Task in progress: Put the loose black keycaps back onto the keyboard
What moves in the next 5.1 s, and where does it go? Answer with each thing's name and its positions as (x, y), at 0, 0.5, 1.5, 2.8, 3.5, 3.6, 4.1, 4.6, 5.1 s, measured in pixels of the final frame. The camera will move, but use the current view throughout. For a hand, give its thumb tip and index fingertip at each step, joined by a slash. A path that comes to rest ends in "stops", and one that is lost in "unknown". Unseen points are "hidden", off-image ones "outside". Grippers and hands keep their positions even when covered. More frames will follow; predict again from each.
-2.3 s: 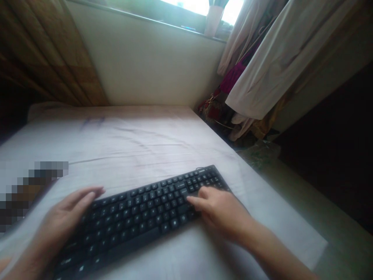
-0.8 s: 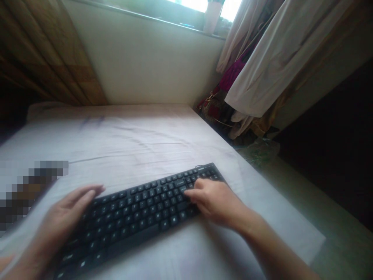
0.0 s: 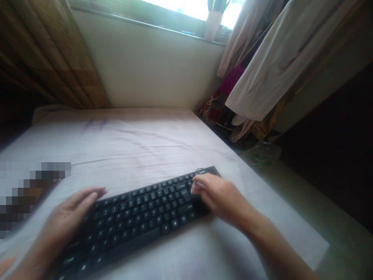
small pink-white cleaning wipe: (193, 188) (176, 202) (202, 184) (185, 206) (198, 203) (195, 206) (196, 210) (163, 216) (182, 213)
left hand: (99, 194)/(102, 192) (99, 195)/(102, 192) (99, 193)/(102, 192) (103, 198)/(106, 196) (103, 198)/(106, 196) (103, 197)/(106, 196) (104, 196)/(107, 196) (107, 195)/(111, 193) (86, 215)/(94, 200)
right hand: (200, 189)/(191, 189) (179, 202)/(175, 206) (205, 184)/(199, 187) (193, 204)/(186, 209) (201, 208)/(195, 207) (198, 211)/(192, 211) (201, 212)/(196, 215) (164, 221)/(161, 223) (189, 215)/(181, 215)

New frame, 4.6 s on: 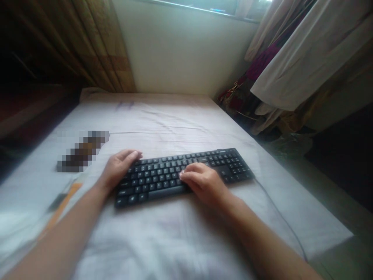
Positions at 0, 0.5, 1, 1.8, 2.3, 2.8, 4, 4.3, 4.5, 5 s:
small pink-white cleaning wipe: (182, 175) (199, 172) (175, 167) (176, 180) (159, 187) (141, 195) (155, 193) (174, 187) (186, 186) (198, 179)
left hand: (138, 153)/(140, 156) (125, 163)/(128, 157) (120, 157)/(132, 154) (106, 155)/(130, 155) (102, 150)/(126, 153) (92, 152)/(117, 150) stops
right hand: (183, 178)/(180, 180) (205, 174)/(198, 174) (177, 168)/(176, 171) (180, 181)/(178, 185) (162, 188)/(160, 191) (145, 196)/(143, 199) (158, 193)/(156, 199) (180, 188)/(175, 192) (192, 186)/(187, 190) (202, 178)/(197, 183)

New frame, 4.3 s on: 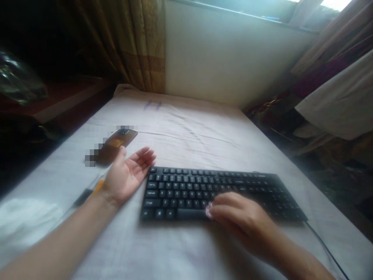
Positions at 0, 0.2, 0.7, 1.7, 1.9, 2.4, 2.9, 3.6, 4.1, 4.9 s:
small pink-white cleaning wipe: (209, 210) (223, 211) (241, 208) (153, 201) (150, 221) (191, 218) (178, 204) (186, 221) (186, 225) (195, 220)
left hand: (123, 147)/(146, 148) (123, 148)/(145, 148) (124, 147)/(148, 148) (119, 144)/(145, 145) (122, 143)/(147, 146) (151, 161)/(167, 165) (141, 154)/(162, 161) (142, 154)/(163, 162) stops
right hand: (218, 213)/(210, 216) (232, 214)/(223, 217) (248, 208)/(239, 212) (155, 213)/(154, 218) (155, 226)/(152, 233) (197, 225)/(193, 228) (183, 205)/(181, 208) (190, 216)/(192, 224) (191, 220)/(192, 231) (206, 223)/(195, 227)

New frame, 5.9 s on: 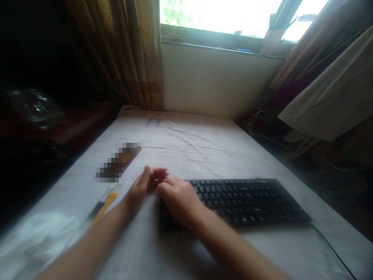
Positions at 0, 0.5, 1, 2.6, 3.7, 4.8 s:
small pink-white cleaning wipe: (185, 215) (179, 213) (251, 202) (246, 176) (92, 177) (91, 189)
left hand: (148, 165)/(165, 171) (150, 165)/(164, 172) (152, 162)/(162, 172) (165, 168)/(166, 172) (98, 176)/(92, 183) (108, 200)/(102, 193)
right hand: (160, 192)/(159, 195) (179, 216)/(178, 221) (251, 202)/(245, 206) (241, 179)/(240, 177) (211, 195)/(205, 198) (221, 202)/(216, 209)

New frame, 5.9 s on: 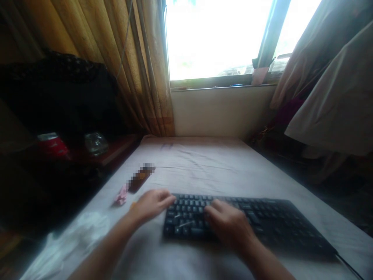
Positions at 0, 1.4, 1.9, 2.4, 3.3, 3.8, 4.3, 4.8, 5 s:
small pink-white cleaning wipe: (121, 196) (158, 196) (174, 193) (174, 194) (172, 187) (172, 188) (170, 203) (172, 200) (173, 199)
left hand: (171, 200)/(168, 197) (162, 187)/(161, 188) (176, 190)/(175, 191) (175, 188)/(174, 192) (173, 191)/(173, 194) (171, 191)/(171, 195) (169, 204)/(169, 210) (171, 231)/(169, 197) (171, 230)/(170, 198)
right hand: (211, 209)/(210, 219) (171, 187)/(167, 187) (175, 185)/(178, 193) (176, 187)/(175, 191) (181, 191)/(175, 192) (176, 194)/(171, 194) (173, 202)/(172, 207) (175, 191)/(173, 196) (173, 193)/(172, 199)

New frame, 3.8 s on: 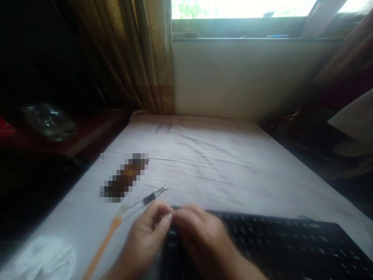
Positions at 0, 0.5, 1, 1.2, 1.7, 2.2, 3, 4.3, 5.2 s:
small pink-white cleaning wipe: (173, 213) (171, 243) (173, 230) (174, 225) (175, 216) (191, 218) (203, 218) (208, 216) (212, 216)
left hand: (171, 214)/(172, 218) (169, 238)/(169, 246) (171, 271)/(167, 210) (171, 272)/(169, 211) (170, 266)/(169, 211) (170, 258)/(169, 209) (167, 249)/(169, 208) (165, 241)/(169, 207) (160, 237)/(166, 209)
right hand: (182, 224)/(172, 224) (176, 242)/(174, 249) (176, 205)/(174, 212) (174, 209)/(172, 216) (186, 216)/(183, 224) (202, 219)/(199, 226) (212, 220)/(211, 224) (219, 222)/(214, 227) (228, 212)/(222, 213)

